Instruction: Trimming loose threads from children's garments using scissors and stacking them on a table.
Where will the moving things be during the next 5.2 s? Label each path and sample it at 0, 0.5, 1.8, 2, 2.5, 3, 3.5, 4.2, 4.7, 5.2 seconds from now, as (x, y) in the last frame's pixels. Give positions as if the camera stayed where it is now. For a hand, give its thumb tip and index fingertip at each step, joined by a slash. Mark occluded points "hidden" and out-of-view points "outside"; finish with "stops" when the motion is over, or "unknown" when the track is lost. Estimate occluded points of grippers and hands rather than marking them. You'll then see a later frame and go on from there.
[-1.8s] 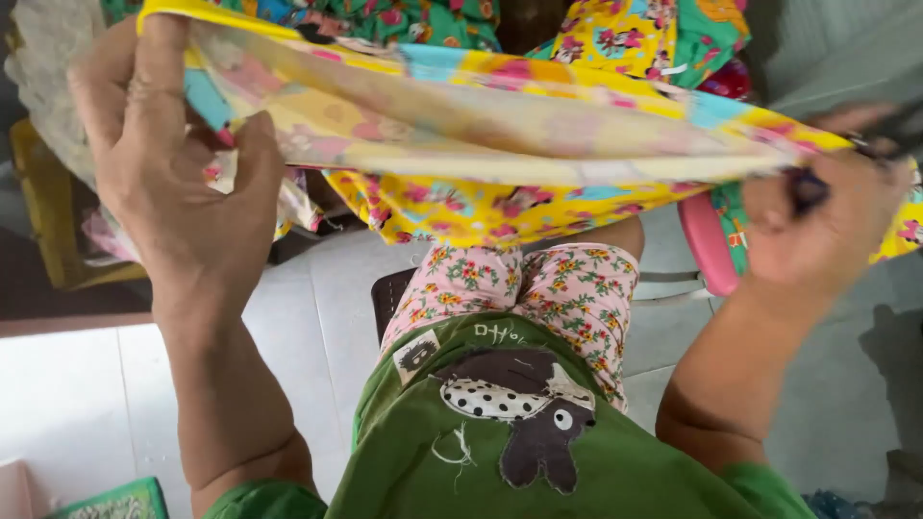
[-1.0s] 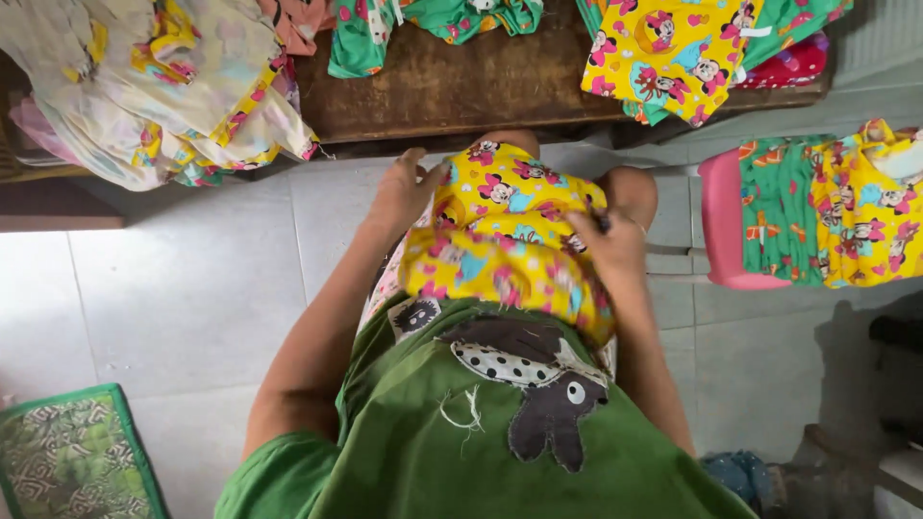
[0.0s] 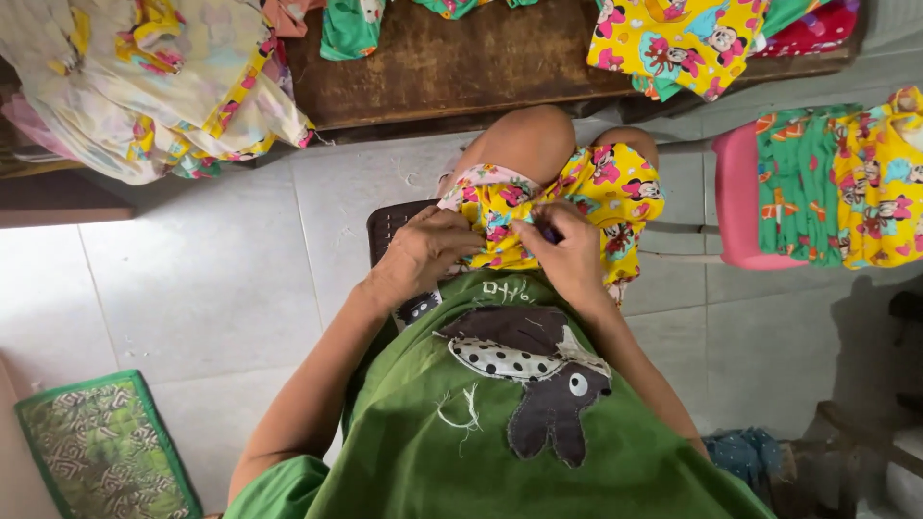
yellow Minnie Mouse print shirt: (565, 213) (553, 225) (595, 298) (599, 311) (625, 329) (598, 304) (609, 330) (567, 326) (589, 281) (569, 296)
black thread snips: (548, 229) (605, 220) (671, 278) (673, 323) (732, 322) (719, 294) (720, 296) (648, 370) (601, 340) (652, 278)
left hand: (475, 244)/(489, 240) (507, 219)/(509, 214) (570, 308)/(577, 299) (580, 294)/(596, 250) (627, 294)/(623, 299) (572, 266)/(566, 260) (591, 355)/(608, 345) (542, 280)/(562, 270) (538, 312)/(548, 262) (546, 336)/(556, 290)
right hand: (514, 229)/(532, 225) (587, 214)/(588, 230) (623, 277)/(624, 261) (620, 322)/(620, 304) (706, 286)/(722, 272) (666, 291)/(672, 285) (670, 287)/(665, 280) (594, 336)/(606, 350) (550, 341)/(556, 308) (612, 278)/(608, 270)

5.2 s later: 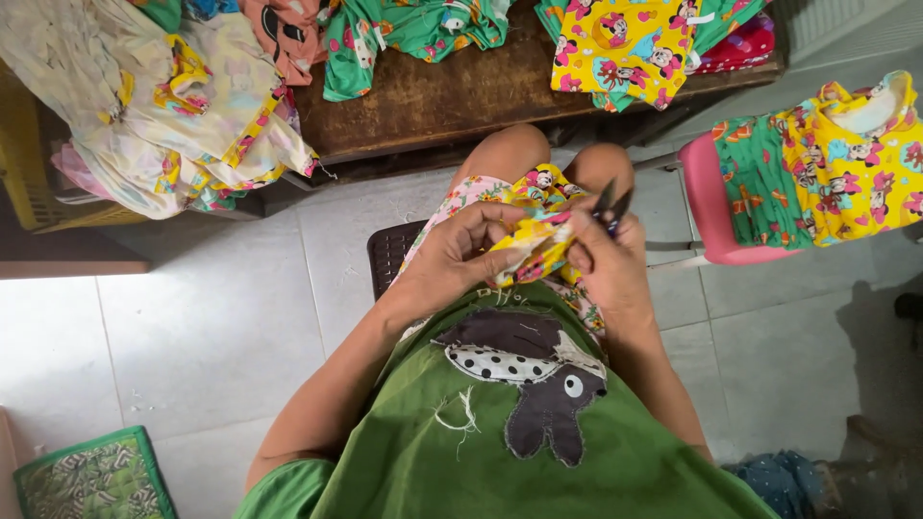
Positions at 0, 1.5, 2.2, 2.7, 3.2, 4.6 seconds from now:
yellow Minnie Mouse print shirt: (537, 231) (557, 204) (564, 207) (565, 206) (559, 206) (555, 193)
black thread snips: (607, 212) (558, 256) (559, 271) (565, 260) (558, 254) (590, 243)
left hand: (517, 256)/(522, 218) (510, 218)/(516, 213) (527, 237)/(533, 223) (527, 227)/(525, 209) (498, 238)/(529, 206) (535, 232)/(539, 198)
right hand: (574, 217)/(571, 213) (555, 242)/(541, 257) (550, 241)/(538, 269) (508, 278)/(547, 245) (511, 260)/(539, 239) (540, 230)/(551, 212)

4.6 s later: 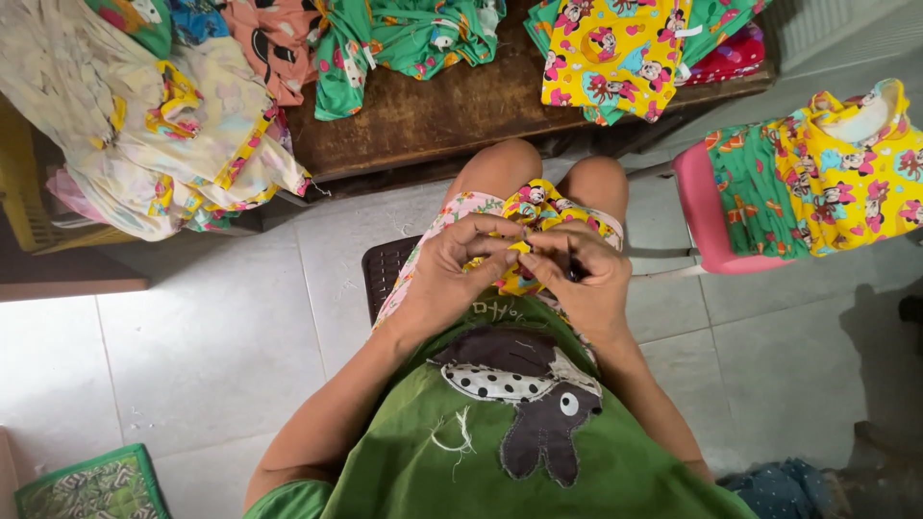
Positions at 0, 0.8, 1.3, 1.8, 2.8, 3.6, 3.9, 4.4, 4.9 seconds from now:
yellow Minnie Mouse print shirt: (537, 219) (535, 223) (535, 225) (541, 221) (540, 226) (526, 233) (512, 206) (540, 162) (545, 198)
black thread snips: (573, 268) (555, 256) (558, 257) (553, 260) (551, 261) (629, 214) (680, 201) (726, 270) (666, 209)
left hand: (517, 258)/(520, 223) (510, 251)/(505, 212) (515, 259)/(510, 217) (519, 262)/(526, 222) (512, 259)/(509, 211) (378, 234)/(401, 216) (322, 143)/(332, 125) (293, 185)/(303, 172) (492, 207)/(499, 195)
right hand: (523, 255)/(533, 237) (535, 262)/(535, 253) (542, 255)/(538, 260) (535, 260)/(540, 249) (535, 266)/(534, 279) (592, 217)/(619, 221) (654, 205)/(656, 201) (689, 266)/(700, 264) (639, 203)/(644, 208)

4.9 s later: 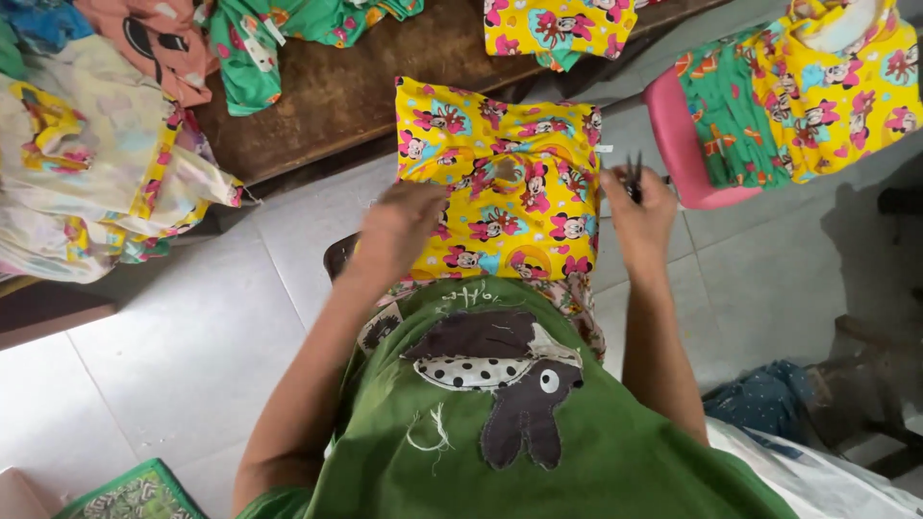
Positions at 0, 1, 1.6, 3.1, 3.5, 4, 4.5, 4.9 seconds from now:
yellow Minnie Mouse print shirt: (498, 187) (475, 180) (451, 189) (430, 205) (423, 200) (398, 216) (406, 203) (411, 200)
black thread snips: (633, 179) (533, 241) (520, 211) (499, 226) (476, 238) (480, 234) (495, 214) (488, 230)
left hand: (440, 206)/(445, 192) (448, 260)/(428, 241) (433, 241)/(446, 233) (429, 256)/(418, 274) (374, 253)/(375, 238) (406, 283)/(417, 247) (432, 269)/(424, 246) (420, 254)/(423, 247)
right hand: (603, 175)/(609, 181) (502, 242)/(510, 219) (484, 224)/(493, 211) (463, 236)/(447, 226) (439, 253)/(436, 247) (430, 252)/(433, 245) (447, 251)/(448, 223) (446, 259)/(452, 241)

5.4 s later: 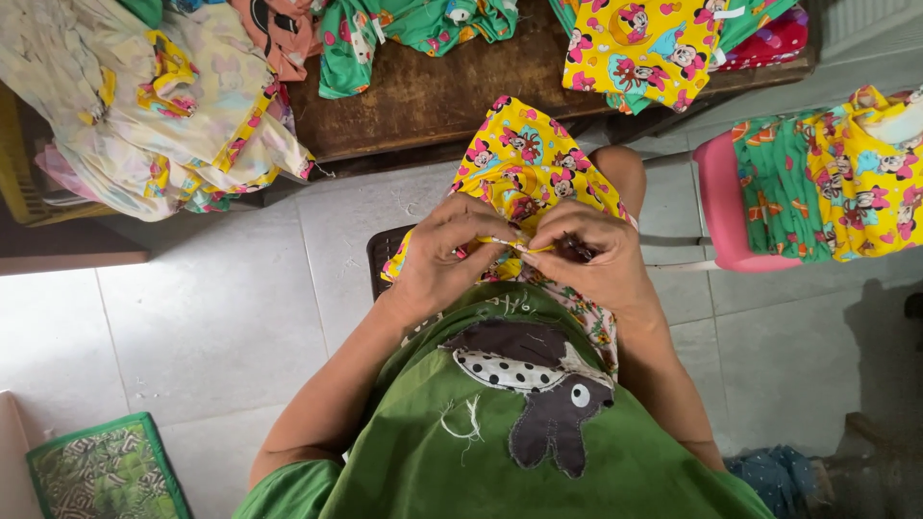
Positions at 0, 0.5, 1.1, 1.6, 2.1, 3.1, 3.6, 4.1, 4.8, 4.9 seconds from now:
yellow Minnie Mouse print shirt: (513, 180) (514, 184) (516, 183) (516, 185) (535, 196) (791, 146) (651, 233) (650, 201) (584, 200) (575, 198)
black thread snips: (573, 248) (558, 245) (544, 241) (591, 237) (644, 247) outside (875, 291) (812, 247) (712, 245) (711, 232)
left hand: (512, 241)/(519, 230) (497, 214)/(503, 216) (512, 233)/(518, 223) (503, 219)/(511, 216) (430, 175)/(437, 182) (440, 33)/outside (595, 292)/(605, 270) (727, 284)/(749, 207) (605, 249)/(608, 246) (598, 244)/(606, 242)
right hand: (521, 260)/(531, 243) (564, 226)/(543, 214) (525, 249)/(539, 233) (569, 224)/(572, 227) (600, 240)/(623, 249) outside (814, 284)/(822, 263) (744, 256)/(754, 229) (645, 270)/(658, 233) (639, 256)/(656, 224)

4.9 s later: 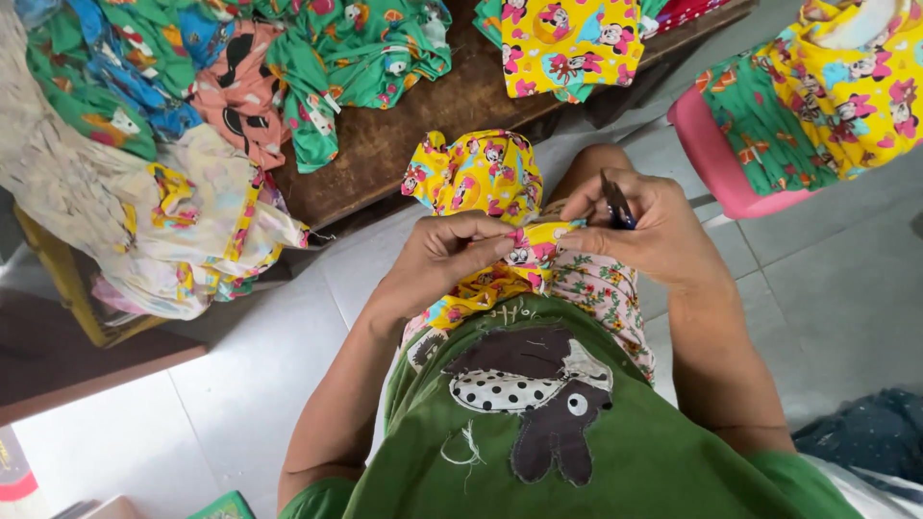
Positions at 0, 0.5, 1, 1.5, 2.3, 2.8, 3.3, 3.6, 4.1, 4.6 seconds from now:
yellow Minnie Mouse print shirt: (483, 209) (468, 199) (474, 191) (479, 191) (476, 191) (478, 191) (480, 192) (479, 191) (481, 182) (476, 193)
black thread snips: (616, 203) (575, 242) (563, 232) (552, 224) (548, 231) (552, 230) (556, 230) (574, 229) (576, 247) (566, 291)
left hand: (512, 244)/(520, 240) (509, 229)/(519, 223) (496, 219)/(505, 209) (509, 224)/(521, 214) (517, 223)/(525, 215) (518, 224)/(526, 216) (520, 225)/(529, 217) (523, 227)/(532, 219) (528, 251)/(530, 250) (510, 251)/(510, 266)
right hand: (559, 244)/(567, 210) (517, 237)/(525, 227) (572, 221)/(546, 222) (543, 234)/(540, 242) (538, 239)/(541, 246) (545, 241)/(542, 253) (549, 236)/(546, 256) (559, 242)/(562, 233) (544, 245)/(559, 233) (557, 263)/(560, 256)

